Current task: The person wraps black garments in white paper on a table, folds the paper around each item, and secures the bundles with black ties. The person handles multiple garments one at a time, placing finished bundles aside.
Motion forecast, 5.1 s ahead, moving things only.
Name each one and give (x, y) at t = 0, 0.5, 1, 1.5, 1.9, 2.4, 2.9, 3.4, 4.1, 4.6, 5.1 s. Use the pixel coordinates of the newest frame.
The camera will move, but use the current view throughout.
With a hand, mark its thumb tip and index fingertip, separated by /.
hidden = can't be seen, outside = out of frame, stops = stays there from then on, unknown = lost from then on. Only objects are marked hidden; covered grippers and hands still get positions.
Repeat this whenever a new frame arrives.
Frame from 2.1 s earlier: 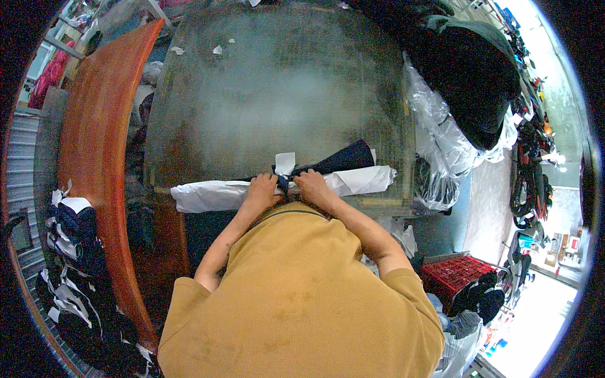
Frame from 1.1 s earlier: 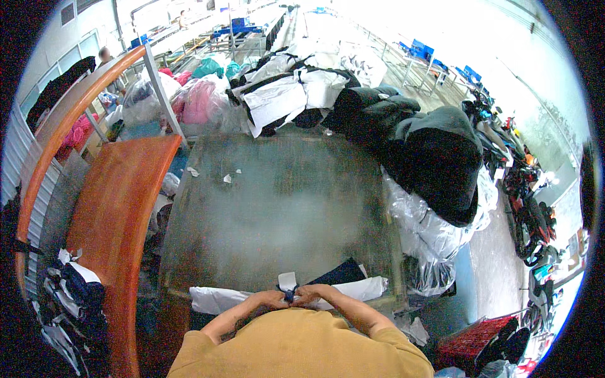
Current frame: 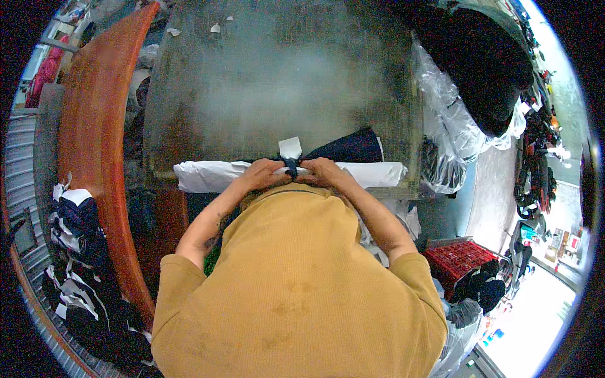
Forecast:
slim navy fabric bundle in white paper: (291, 168) (289, 164) (286, 144) (255, 125) (201, 95) (192, 18) (187, 25) stops
large tied black fabric bundle: outside outside outside outside outside outside outside outside (267, 86) (257, 102) (251, 101)
white wrapping paper sheet: outside outside outside outside outside outside outside (314, 11) (255, 109) (255, 120) (252, 134)
small folded white paper scrap: hidden hidden hidden hidden hidden hidden hidden outside (264, 57) (249, 73) (243, 83)
left hand: (288, 177)/(281, 172) (283, 165)/(281, 165) (277, 156)/(272, 144) (250, 138)/(244, 130) (203, 105)/(196, 104) outside outside (300, 69)/(287, 62) (192, 170)/(155, 155) (268, 134)/(239, 91) (267, 135)/(244, 100)
right hand: (300, 178)/(303, 170) (299, 165)/(303, 164) (305, 153)/(297, 143) (316, 132)/(315, 111) (334, 133)/(347, 110) (327, 86)/(352, 79) (324, 92)/(350, 86) (327, 87)/(349, 80) (273, 117)/(279, 76) (279, 121)/(277, 67) (282, 138)/(282, 105)

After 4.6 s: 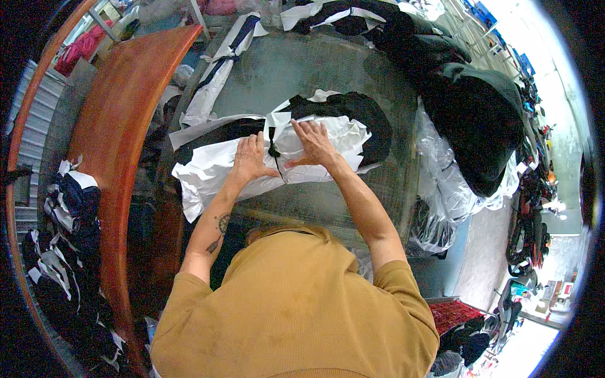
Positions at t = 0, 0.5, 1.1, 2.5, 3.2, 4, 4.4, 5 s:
large tied black fabric bundle: (276, 146) (272, 144) (275, 153) (282, 141) (282, 141) (289, 141) stops
white wrapping paper sheet: (269, 163) (263, 174) (264, 191) (215, 206) (284, 199) (376, 278) hidden hidden
small folded white paper scrap: (277, 121) (270, 128) (275, 135) (278, 118) (278, 118) (283, 114) (284, 111) (283, 120)
left hand: (277, 177)/(259, 134) (276, 177)/(262, 143) (272, 192)/(267, 171) (242, 200)/(247, 194) (303, 189)/(300, 175) (276, 138)/(286, 133) (274, 142)/(282, 133) (274, 149)/(277, 143)
right hand: (289, 168)/(296, 119) (289, 183)/(295, 154) (289, 188)/(298, 179) (369, 216)/(375, 204) (284, 218)/(287, 193) (381, 264)/(407, 254) (295, 151)/(294, 147) (301, 145)/(297, 149)

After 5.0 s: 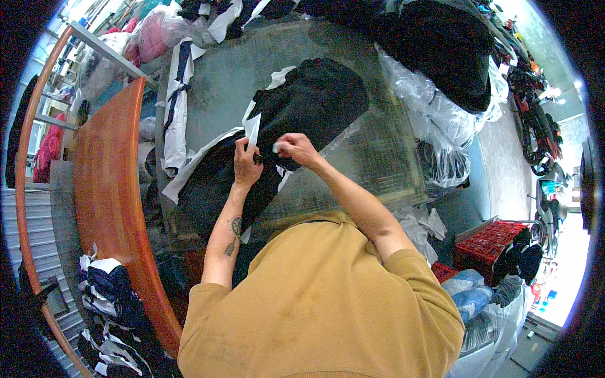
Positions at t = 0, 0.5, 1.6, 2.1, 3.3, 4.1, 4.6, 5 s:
large tied black fabric bundle: (267, 142) (266, 148) (267, 141) (271, 164) (262, 162) (266, 164) (270, 166) (266, 162)
second white wrapping paper sheet: hidden hidden (190, 170) (288, 178) (294, 175) (298, 179) (302, 180) (295, 173)
left hand: (258, 158)/(257, 151) (257, 153)/(265, 144) (241, 221)/(223, 192) (215, 220)/(211, 178) (275, 174)/(258, 165) (266, 166)/(256, 155) (279, 179)/(264, 170) (281, 194)/(261, 175)
right hand: (280, 142)/(279, 147) (275, 169)/(283, 177) (325, 117)/(322, 135) (337, 102)/(346, 121) (270, 151)/(275, 143) (285, 162)/(282, 149) (299, 161)/(295, 148) (294, 174)/(283, 150)

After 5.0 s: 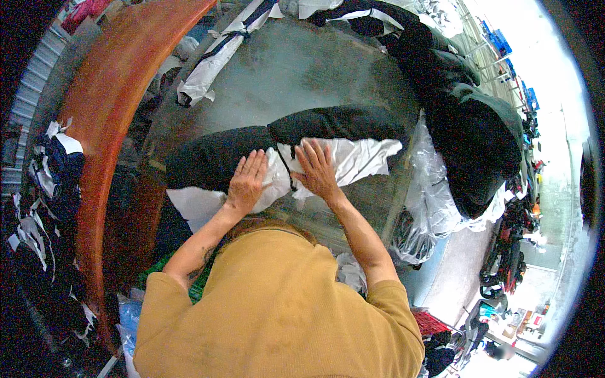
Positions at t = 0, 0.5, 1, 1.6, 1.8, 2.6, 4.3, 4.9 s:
large tied black fabric bundle: (278, 146) (282, 139) (292, 134) (292, 134) (292, 134) (288, 134) stops
second white wrapping paper sheet: (293, 172) (297, 156) (276, 159) (280, 170) (330, 187) (374, 284) hidden hidden
left hand: (269, 182)/(264, 155) (222, 173)/(221, 156) (278, 168)/(266, 146) (275, 156)/(270, 153) (339, 186)/(342, 186) (280, 129)/(282, 117) (279, 144)/(281, 130) (278, 133)/(280, 129)
right hand: (291, 172)/(297, 146) (304, 140)/(303, 127) (374, 138)/(376, 138) (307, 200)/(328, 163) (317, 200)/(336, 169) (374, 287)/(389, 295) (289, 128)/(291, 133) (290, 134)/(293, 133)

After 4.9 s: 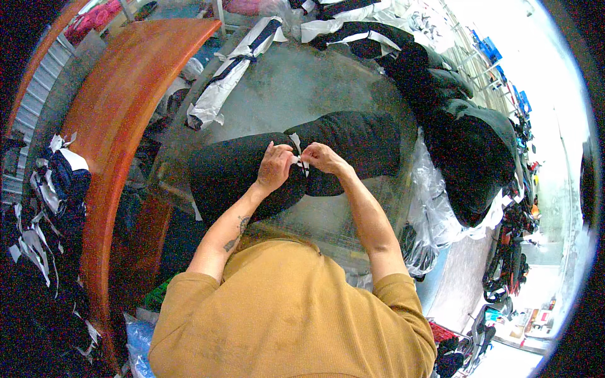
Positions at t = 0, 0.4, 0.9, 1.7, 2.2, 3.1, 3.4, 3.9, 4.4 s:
long white paper strip: hidden hidden hidden hidden hidden (274, 164) (298, 138) (299, 141) (291, 141)
small folded white paper scrap: (299, 158) (312, 147) (312, 164) (348, 231) hidden hidden hidden hidden hidden
left hand: (291, 158)/(292, 154) (292, 138)/(289, 131) (290, 131)/(288, 133) (347, 247)/(348, 226) (222, 205)/(187, 200) (201, 123)/(206, 128) (233, 166)/(228, 151) (228, 155)/(246, 134) (269, 158)/(285, 144)
right hand: (301, 158)/(303, 158) (316, 143)/(315, 141) (307, 170)/(307, 166) (343, 229)/(336, 223) (373, 267)/(374, 265) (351, 112)/(346, 113) (321, 147)/(329, 126) (315, 163)/(313, 157) (294, 152)/(298, 153)

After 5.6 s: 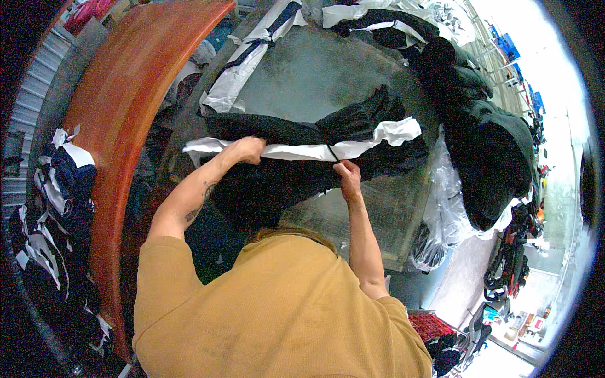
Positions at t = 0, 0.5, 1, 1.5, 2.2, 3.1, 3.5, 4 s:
long white paper strip: (317, 152) (313, 163) (317, 151) (324, 144) (324, 144) (311, 134) (311, 135) (307, 144)
left hand: (254, 161)/(254, 154) (256, 179)/(253, 178) (252, 174)/(269, 159) (315, 198)/(324, 188) (318, 184)/(322, 181) (303, 141)/(299, 116) (305, 151)/(297, 121) (310, 154)/(301, 132)
right hand: (335, 165)/(333, 167) (335, 170)/(337, 171) (334, 169)/(334, 162) (322, 187)/(321, 192) (323, 186)/(326, 183) (327, 182)/(326, 180) (314, 173)/(320, 170) (343, 135)/(333, 129)

